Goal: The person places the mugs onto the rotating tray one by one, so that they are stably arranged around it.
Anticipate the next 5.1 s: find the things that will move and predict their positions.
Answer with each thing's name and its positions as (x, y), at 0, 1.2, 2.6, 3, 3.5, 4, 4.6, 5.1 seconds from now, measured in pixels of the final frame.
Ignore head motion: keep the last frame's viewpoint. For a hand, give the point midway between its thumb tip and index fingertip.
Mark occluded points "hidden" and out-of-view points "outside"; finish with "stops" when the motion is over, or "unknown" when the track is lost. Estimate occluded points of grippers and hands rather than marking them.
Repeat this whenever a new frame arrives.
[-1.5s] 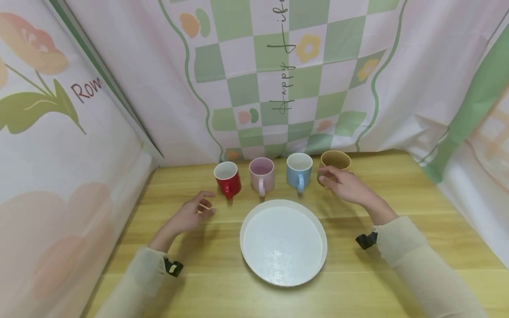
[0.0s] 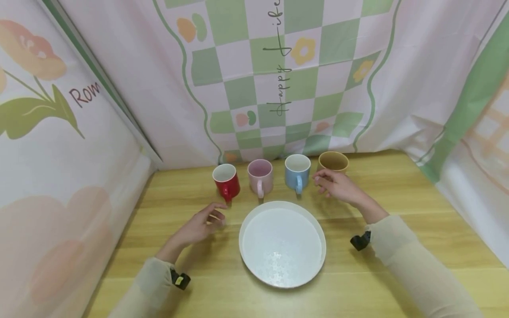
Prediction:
left hand: (236, 216) (245, 220) (253, 225) stops
right hand: (324, 178) (318, 181) (310, 184) (311, 185) (316, 183) stops

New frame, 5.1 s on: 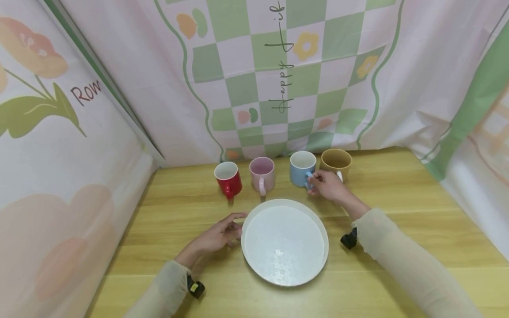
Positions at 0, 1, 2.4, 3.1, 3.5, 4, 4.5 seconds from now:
light blue mug: (303, 169) (301, 170) (296, 175) (290, 180) (284, 186) (279, 191) (273, 196)
right hand: (319, 180) (321, 184) (318, 190) (313, 197) (309, 202) (305, 208) (302, 214)

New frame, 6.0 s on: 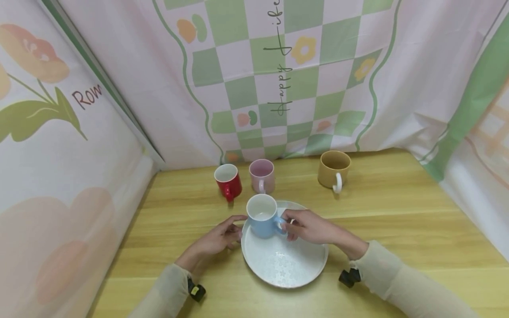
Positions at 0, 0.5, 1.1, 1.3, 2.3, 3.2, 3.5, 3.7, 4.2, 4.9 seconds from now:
right hand: (294, 228) (292, 229) (293, 221) (293, 215) (290, 206) (293, 201) (296, 199) (299, 196) (304, 193) (310, 188)

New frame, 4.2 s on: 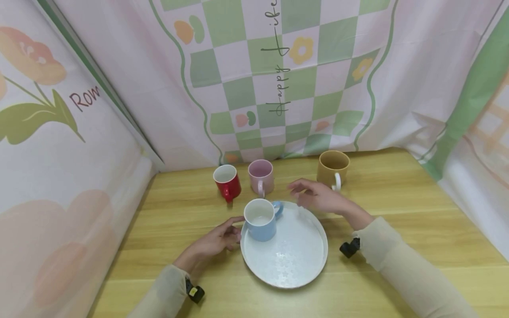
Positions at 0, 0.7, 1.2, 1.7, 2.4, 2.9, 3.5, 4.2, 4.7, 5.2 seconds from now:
right hand: (303, 194) (309, 189) (315, 184) (323, 182) (333, 180) (338, 176) (344, 176) (349, 176) stops

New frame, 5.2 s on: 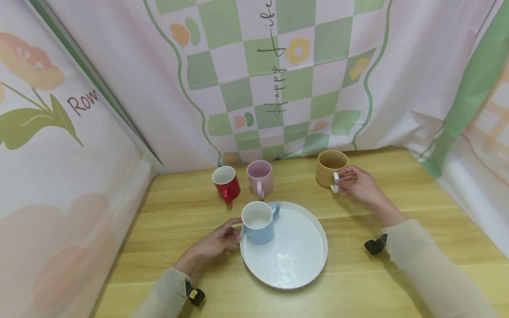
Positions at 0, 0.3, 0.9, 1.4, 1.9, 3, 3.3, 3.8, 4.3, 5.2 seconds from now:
mustard mug with white handle: (332, 169) (332, 168) (333, 169) (332, 168) (332, 168) (323, 171) (318, 174) (310, 178) (305, 182) (297, 193)
right hand: (347, 178) (349, 178) (350, 179) (347, 181) (348, 182) (346, 185) (342, 186) (338, 191) (335, 196) (331, 205)

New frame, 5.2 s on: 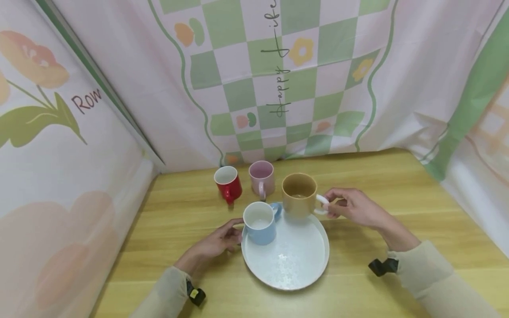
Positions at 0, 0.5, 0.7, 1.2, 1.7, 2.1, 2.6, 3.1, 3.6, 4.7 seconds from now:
mustard mug with white handle: (299, 194) (297, 201) (297, 203) (294, 209) (291, 212) stops
left hand: (254, 229) (255, 229) (255, 229) (255, 229) (255, 229) (254, 229) (254, 229) (254, 229) (255, 229) (245, 220)
right hand: (333, 207) (333, 212) (333, 213) (330, 218) (327, 221) (327, 223) (326, 222) (325, 218) (325, 219) (330, 222)

